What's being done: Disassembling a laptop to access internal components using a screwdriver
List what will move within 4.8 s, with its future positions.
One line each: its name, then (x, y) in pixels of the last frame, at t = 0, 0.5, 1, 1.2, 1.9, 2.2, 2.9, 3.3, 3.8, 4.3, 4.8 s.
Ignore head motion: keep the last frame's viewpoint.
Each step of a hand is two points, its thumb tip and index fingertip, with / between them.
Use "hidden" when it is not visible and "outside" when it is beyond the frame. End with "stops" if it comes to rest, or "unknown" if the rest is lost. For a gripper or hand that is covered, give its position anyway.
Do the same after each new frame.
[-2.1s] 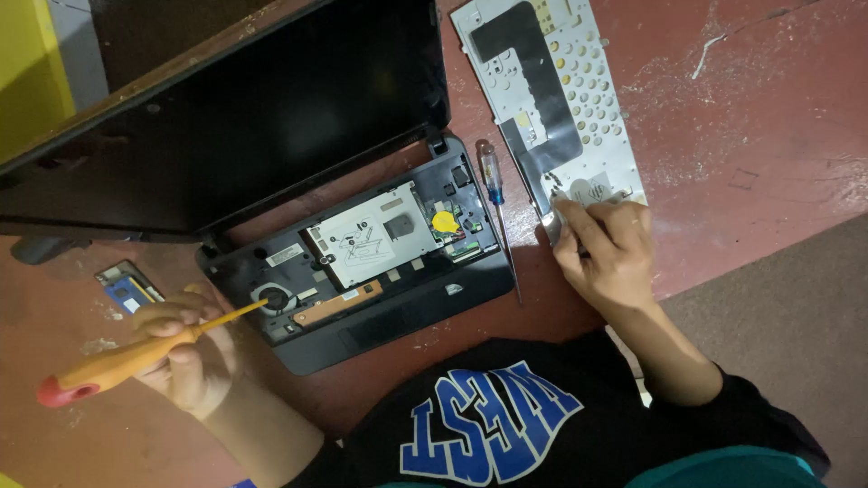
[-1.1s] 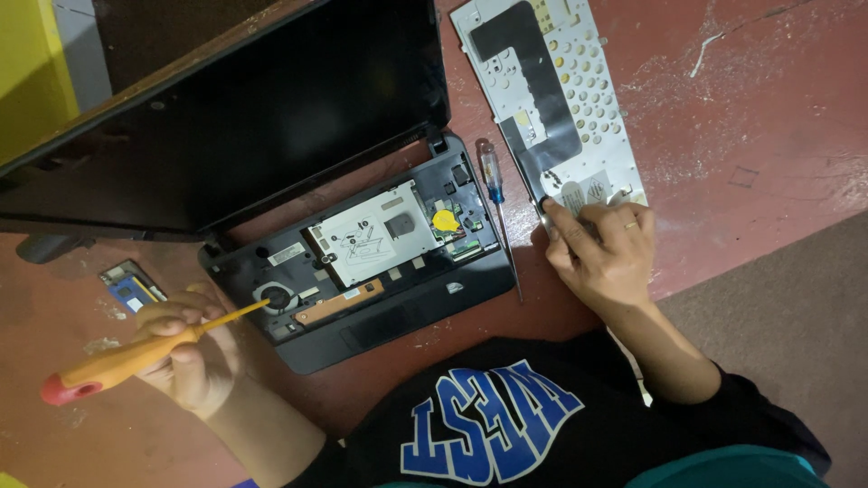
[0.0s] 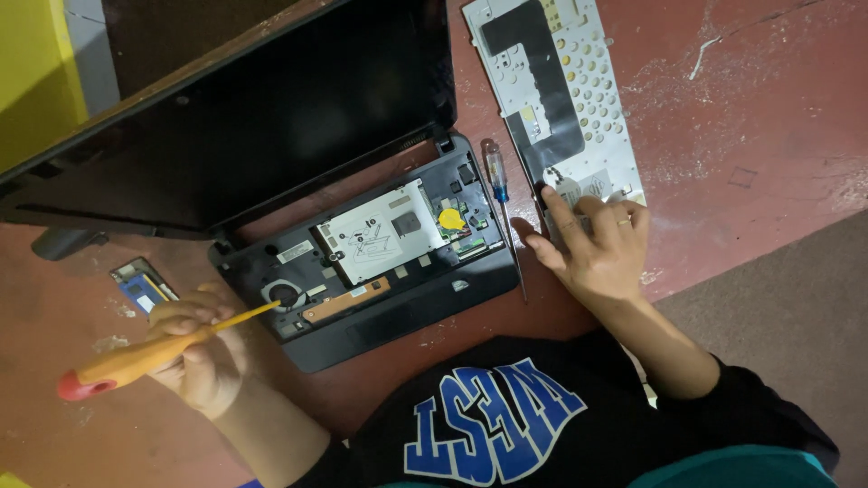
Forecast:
orange screwdriver with red cap: (157, 352) (156, 353) (153, 354) (151, 355) (150, 359) (149, 359) (150, 357) (151, 357) (150, 357) (265, 360) (317, 372)
left hand: (194, 348)/(194, 327) (195, 347)/(192, 325) (193, 349)/(191, 328) (189, 349)/(189, 330) (190, 354)/(188, 333) (190, 351)/(188, 331) (189, 353)/(190, 333) (190, 351)/(190, 330) (189, 350)/(188, 332) (289, 371)/(287, 326) (207, 355)/(193, 339)
right hand: (526, 240)/(550, 188) (541, 231)/(552, 195) (550, 192)/(552, 179) (552, 190)/(556, 179) (547, 178)/(559, 172) (551, 184)/(574, 180) (537, 214)/(550, 187) (543, 210)/(550, 184) (557, 215)/(566, 188) (504, 284)/(504, 257) (329, 389)/(319, 357)

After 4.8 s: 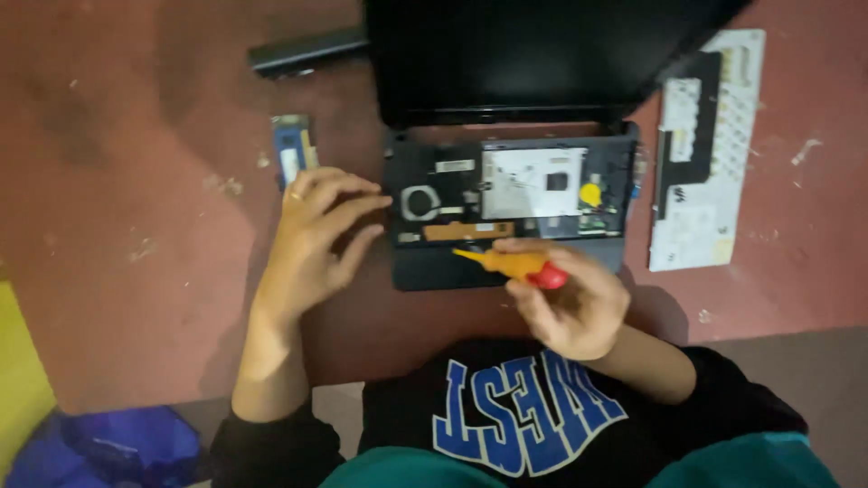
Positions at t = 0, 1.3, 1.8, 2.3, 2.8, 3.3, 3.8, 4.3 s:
orange screwdriver with red cap: (518, 264) (381, 260) (381, 259) (384, 248) (387, 238) (390, 271) (395, 253) (395, 239)
left hand: (383, 226)/(386, 204) (367, 227)/(381, 220) (397, 252)/(401, 242) (417, 253)/(370, 240) (414, 219)/(384, 229) (411, 259)/(407, 267) (409, 252)/(403, 237) (405, 245)/(405, 222)
right hand: (512, 287)/(541, 247) (383, 262)/(388, 257) (403, 250)/(358, 292) (380, 293)/(344, 305) (385, 260)/(352, 239) (379, 335)/(317, 285) (384, 286)/(350, 256) (395, 264)/(350, 237)

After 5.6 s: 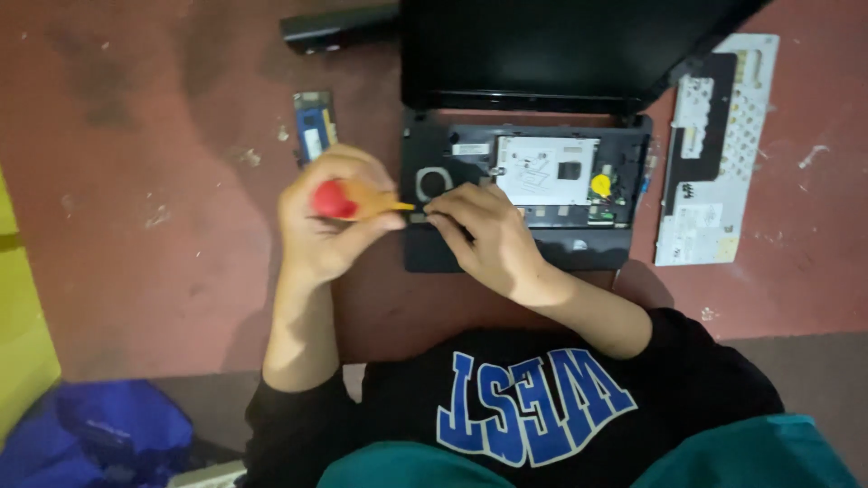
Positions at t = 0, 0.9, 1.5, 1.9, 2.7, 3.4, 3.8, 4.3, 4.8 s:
orange screwdriver with red cap: (359, 201) (356, 191) (345, 189) (346, 186) (347, 181) (353, 179) (348, 181) (342, 187) (335, 191)
left hand: (408, 220)/(380, 188) (409, 199)/(389, 174) (400, 192)/(373, 171) (399, 193)/(372, 169) (399, 188)/(375, 169) (400, 185)/(385, 163) (400, 189)/(379, 165) (390, 196)/(370, 172) (388, 197)/(363, 176)
right hand: (433, 212)/(424, 208) (710, 219)/(706, 200) (691, 223)/(687, 216) (686, 220)/(688, 204) (681, 234)/(685, 215) (664, 225)/(683, 200) (658, 229)/(675, 205) (662, 222)/(677, 196) (663, 224)/(683, 197)

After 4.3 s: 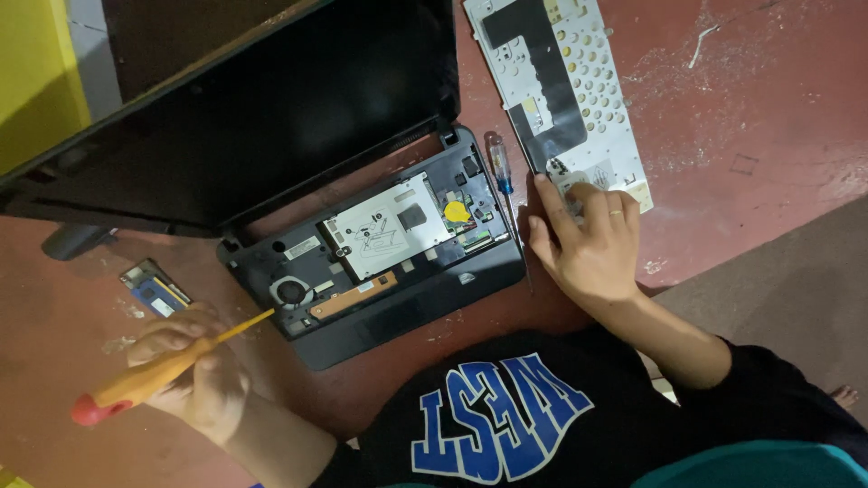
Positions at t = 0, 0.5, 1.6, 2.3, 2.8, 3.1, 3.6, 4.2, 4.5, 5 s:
orange screwdriver with red cap: (160, 371) (156, 377) (153, 383) (459, 363) (533, 256) (522, 263) (536, 251) stops
clear and blue handled screwdriver: (506, 191) (506, 191) (506, 191) (506, 191) (506, 191) (506, 191) (506, 191) (640, 147) (638, 153) (630, 146)
left hand: (207, 359)/(176, 346) (207, 358)/(174, 351) (203, 368)/(177, 359) (440, 399)/(438, 373) (358, 338)/(285, 299) (373, 342)/(332, 312) (371, 343)/(334, 320) (392, 326)/(346, 295) (414, 210)/(389, 168) (404, 171)/(393, 174)
right hand: (534, 215)/(540, 179) (539, 213)/(548, 176) (539, 213)/(553, 175) (481, 378)/(470, 329) (527, 227)/(535, 191) (509, 231)/(510, 208) (491, 184)/(490, 147) (654, 149)/(719, 118) (642, 145)/(726, 168) (629, 141)/(692, 130)

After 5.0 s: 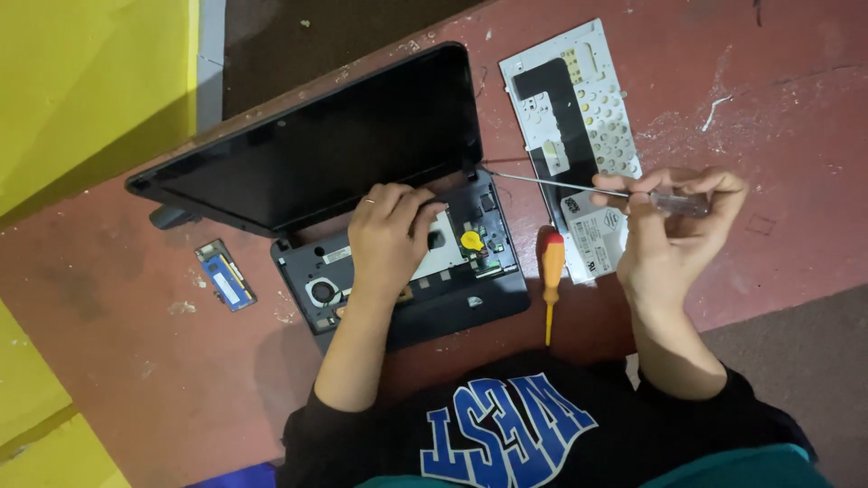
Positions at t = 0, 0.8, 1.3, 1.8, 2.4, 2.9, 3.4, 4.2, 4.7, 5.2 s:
clear and blue handled screwdriver: (637, 197) (618, 222) (617, 296) (596, 355) (574, 404) (663, 366) (649, 292) (506, 235) stops
black laptop palm rest cover: (404, 268) (404, 268) (404, 268) (404, 268) (404, 268) (423, 266) (386, 300) (265, 276) (360, 288) (412, 272)
left hand: (440, 197)/(430, 199) (437, 199)/(428, 200) (434, 199)/(428, 203) (437, 203)/(426, 200) (410, 357)/(373, 300) (390, 364)/(359, 324) (328, 452)/(304, 376) (334, 432)/(353, 357) (422, 371)/(418, 331) (432, 373)/(459, 339)
right hand: (637, 192)/(689, 187) (626, 222)/(666, 223) (642, 296)/(677, 314) (609, 355)/(651, 382) (571, 402)/(606, 437) (721, 379)/(636, 393) (639, 279)/(702, 270) (477, 261)/(470, 232) (483, 279)/(474, 224) (510, 237)/(504, 192)

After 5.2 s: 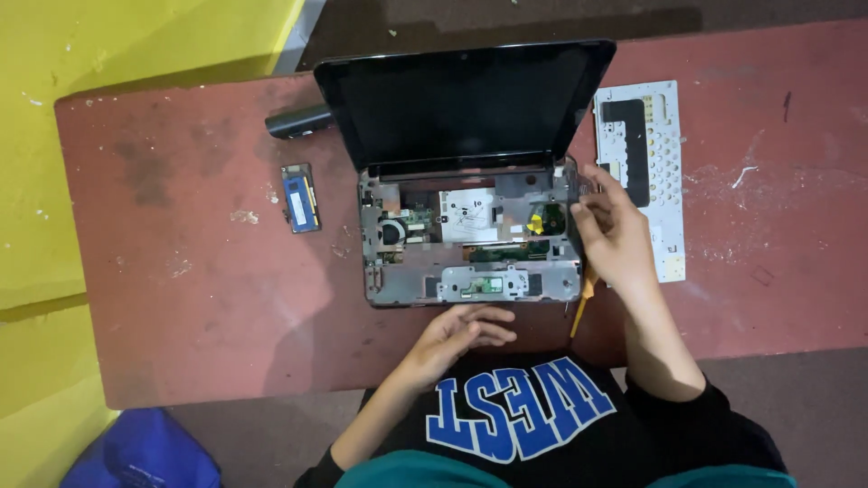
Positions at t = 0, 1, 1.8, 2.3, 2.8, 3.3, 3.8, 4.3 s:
orange screwdriver with red cap: (587, 287) (591, 253) (594, 241) (551, 270) (522, 262) (508, 264) (487, 274) (511, 310)
left hand: (477, 322)/(502, 304) (490, 300)/(484, 250) (488, 299)/(478, 257) (493, 292)/(477, 255) (493, 289)/(477, 254) (492, 290)/(477, 254) (490, 295)/(476, 256) (507, 298)/(491, 241)
right hand: (580, 216)/(586, 176) (587, 279)/(609, 232) (607, 266)/(665, 241) (561, 289)/(621, 301) (537, 279)/(588, 291) (529, 282)/(568, 285) (530, 277)/(538, 280) (556, 297)/(537, 297)

